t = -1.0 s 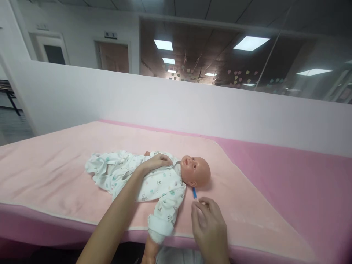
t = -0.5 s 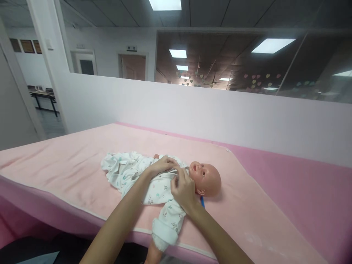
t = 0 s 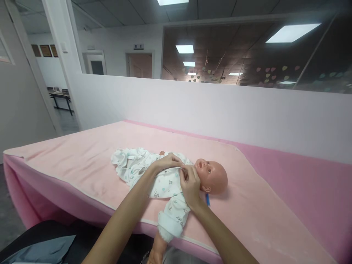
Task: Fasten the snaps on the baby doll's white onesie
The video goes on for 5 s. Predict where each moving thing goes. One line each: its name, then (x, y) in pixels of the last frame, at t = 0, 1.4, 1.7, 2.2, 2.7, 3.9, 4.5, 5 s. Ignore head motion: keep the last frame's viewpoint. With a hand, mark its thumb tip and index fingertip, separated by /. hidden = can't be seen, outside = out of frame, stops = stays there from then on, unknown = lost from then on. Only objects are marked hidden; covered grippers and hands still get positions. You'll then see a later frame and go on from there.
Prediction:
left hand: (184, 166)/(185, 168) (180, 173)/(186, 168) (181, 172)/(183, 171) (182, 172)/(186, 168) (182, 172)/(186, 168) (180, 170)/(185, 166) (182, 167)/(184, 166) (181, 167)/(184, 166)

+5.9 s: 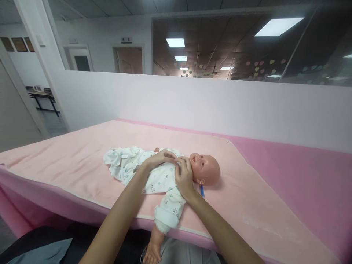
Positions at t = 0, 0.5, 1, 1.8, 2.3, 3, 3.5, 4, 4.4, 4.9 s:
left hand: (176, 162)/(179, 160) (166, 155)/(165, 159) (163, 172)/(164, 166) (165, 168)/(166, 165) (163, 169)/(167, 162) (162, 168)/(168, 162) (161, 167)/(168, 162) (162, 168)/(168, 161) stops
right hand: (179, 165)/(174, 160) (163, 165)/(163, 164) (165, 165)/(167, 167) (167, 164)/(168, 167) (167, 166)/(166, 165) (166, 166)/(166, 165) (167, 166)/(166, 164) (166, 166)/(165, 164) (166, 166)/(167, 165) (167, 166)/(167, 166)

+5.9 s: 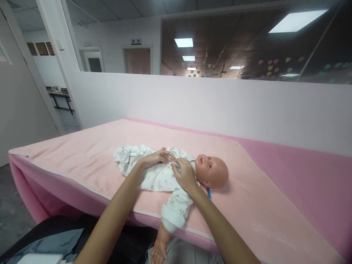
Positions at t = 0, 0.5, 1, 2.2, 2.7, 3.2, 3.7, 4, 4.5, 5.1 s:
left hand: (169, 163)/(176, 158) (170, 163)/(177, 158) (170, 164)/(174, 161) (172, 157)/(174, 158) (159, 157)/(160, 159) (155, 169)/(158, 165) (153, 166)/(156, 162) (153, 166)/(155, 163) (155, 167)/(157, 167) (155, 168)/(158, 166)
right hand: (173, 163)/(173, 166) (172, 165)/(172, 164) (170, 166)/(172, 164) (170, 164)/(168, 163) (159, 166)/(158, 166) stops

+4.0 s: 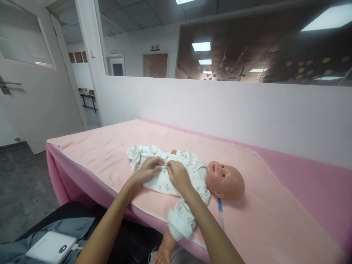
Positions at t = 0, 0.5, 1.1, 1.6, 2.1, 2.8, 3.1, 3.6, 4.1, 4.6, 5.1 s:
clear stick with blue cap: (221, 214) (221, 214) (221, 214) (221, 214) (241, 216) (232, 166) (225, 167) (263, 148) (233, 166) (236, 164) (226, 176)
left hand: (162, 168)/(165, 165) (164, 169)/(166, 170) (164, 170)/(167, 168) (181, 158)/(181, 159) (195, 162)/(195, 164) stops
right hand: (168, 166)/(166, 167) (168, 166)/(166, 166) (170, 167)/(167, 166) (227, 240)/(236, 237) (255, 214)/(260, 234) (245, 148)/(270, 171) (237, 155)/(261, 173) (249, 151)/(275, 170) (249, 159)/(270, 179) (244, 160)/(270, 180) (241, 159)/(264, 178)

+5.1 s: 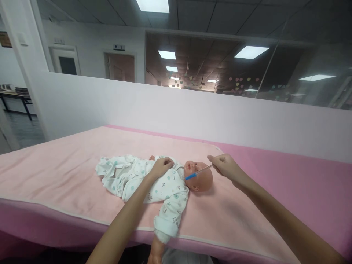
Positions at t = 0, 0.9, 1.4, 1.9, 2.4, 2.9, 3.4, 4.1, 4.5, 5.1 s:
clear stick with blue cap: (199, 172) (204, 168) (218, 158) (215, 198) (198, 211) (193, 203) (193, 202) (191, 195) stops
white patterned onesie: (149, 183) (149, 183) (149, 183) (149, 183) (149, 183) (149, 183) (149, 183) (154, 185) stops
left hand: (172, 163)/(174, 165) (172, 163)/(174, 165) (172, 163)/(174, 165) (173, 163)/(174, 165) (174, 172)/(174, 172) (173, 172)/(175, 169) (174, 173)/(177, 171) (172, 171)/(177, 170) (172, 169)/(173, 171) (159, 173)/(162, 168)
right hand: (207, 156)/(223, 167) (212, 154)/(230, 163) (209, 153)/(227, 162) (216, 185)/(228, 201) (208, 217)/(211, 229) (199, 209)/(200, 217) (199, 209)/(201, 218) (174, 174)/(170, 166) (174, 171)/(170, 167) (177, 173)/(170, 168)

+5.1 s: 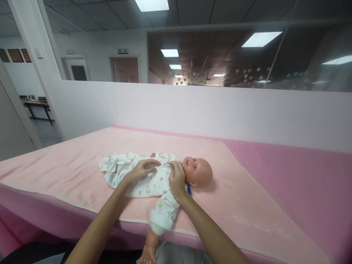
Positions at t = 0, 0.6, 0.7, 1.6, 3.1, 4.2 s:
left hand: (157, 169)/(161, 164) (158, 171)/(161, 169) (158, 172)/(161, 170) (158, 167)/(156, 168) (159, 167)/(161, 167) (143, 171)/(144, 172)
right hand: (175, 169)/(168, 164) (175, 171)/(167, 165) (175, 171)/(166, 166) (166, 169)/(162, 168) stops

